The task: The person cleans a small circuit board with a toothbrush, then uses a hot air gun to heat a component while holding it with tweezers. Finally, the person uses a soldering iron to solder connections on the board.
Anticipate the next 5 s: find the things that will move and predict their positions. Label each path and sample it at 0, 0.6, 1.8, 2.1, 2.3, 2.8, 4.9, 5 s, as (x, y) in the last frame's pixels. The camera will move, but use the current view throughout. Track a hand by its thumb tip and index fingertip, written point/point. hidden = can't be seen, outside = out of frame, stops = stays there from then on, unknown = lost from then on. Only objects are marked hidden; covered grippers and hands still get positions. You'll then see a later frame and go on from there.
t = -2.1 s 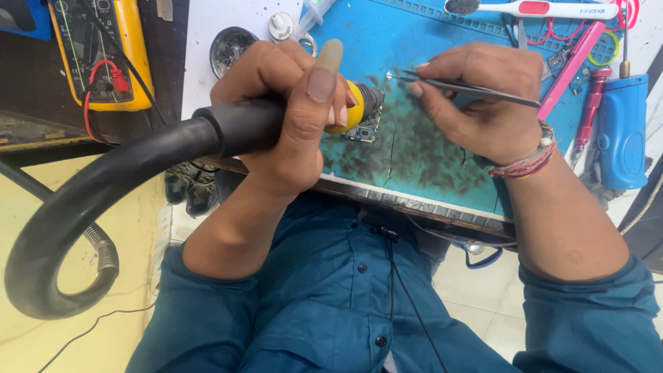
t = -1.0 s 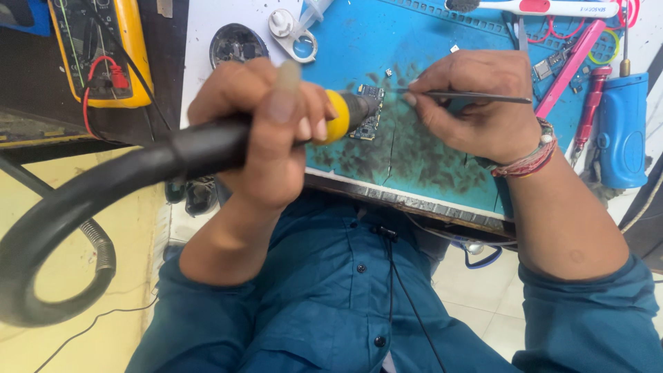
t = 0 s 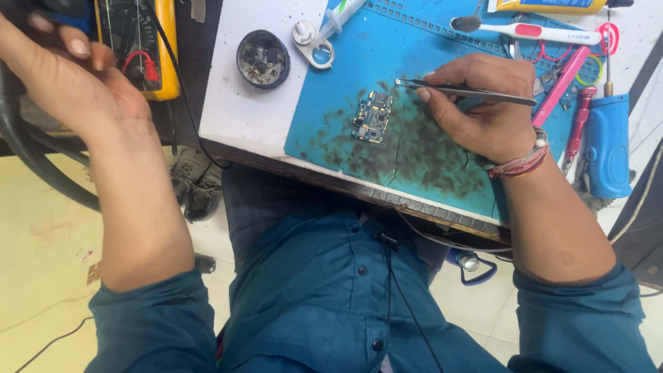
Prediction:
black and yellow hot air gun with hose: (8, 67) (43, 24) stops
long metal tweezers: (466, 92) (473, 79) (446, 57) stops
left hand: outside/(26, 23) (12, 69)/(90, 71) (384, 144)/(359, 86) (383, 144)/(358, 86) (383, 148)/(358, 92) (369, 142)/(367, 94) unknown
right hand: (425, 90)/(437, 86) (441, 68)/(448, 52) (644, 206)/(654, 210) (642, 218)/(650, 222) outside outside (430, 144)/(440, 146) (430, 144)/(440, 146)

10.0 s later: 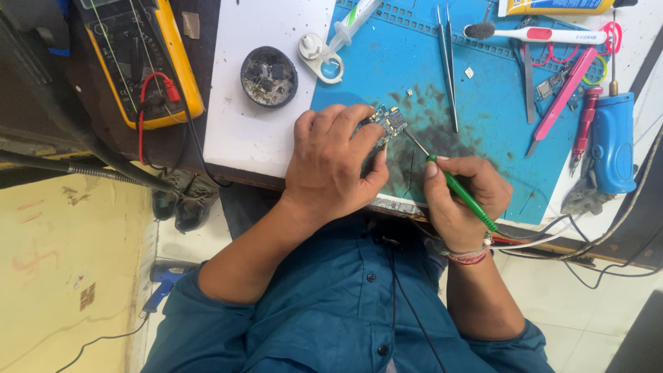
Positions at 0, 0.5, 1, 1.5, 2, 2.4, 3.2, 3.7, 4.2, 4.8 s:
green-handled soldering iron: (453, 182) (453, 183) (453, 182) (452, 184) (453, 183) (451, 184) (462, 188) (499, 201) (465, 183) (451, 184)
right hand: (434, 163)/(443, 162) (435, 162)/(444, 164) (435, 162)/(444, 163) (435, 162)/(444, 163) (435, 163)/(444, 163) (434, 164)/(444, 163) (447, 165)/(452, 162) (465, 171)/(464, 167) (447, 165)/(454, 159) (434, 165)/(445, 161)

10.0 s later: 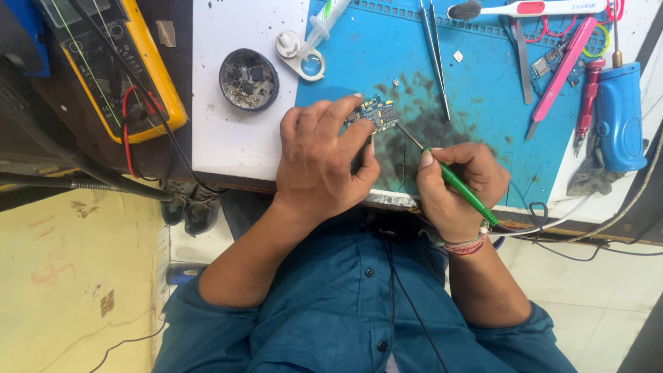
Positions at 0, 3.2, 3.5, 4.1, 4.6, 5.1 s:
small circuit board: (375, 116) (359, 133) (366, 121) (366, 121) (369, 116) (370, 116)
black-handled soldering iron: hidden hidden outside (477, 191) (450, 197) (443, 197)
left hand: (370, 149)/(367, 127) (364, 152)/(360, 127) (394, 246)/(400, 231) (367, 314)/(392, 299) (364, 153)/(361, 130) (362, 146)/(365, 127)

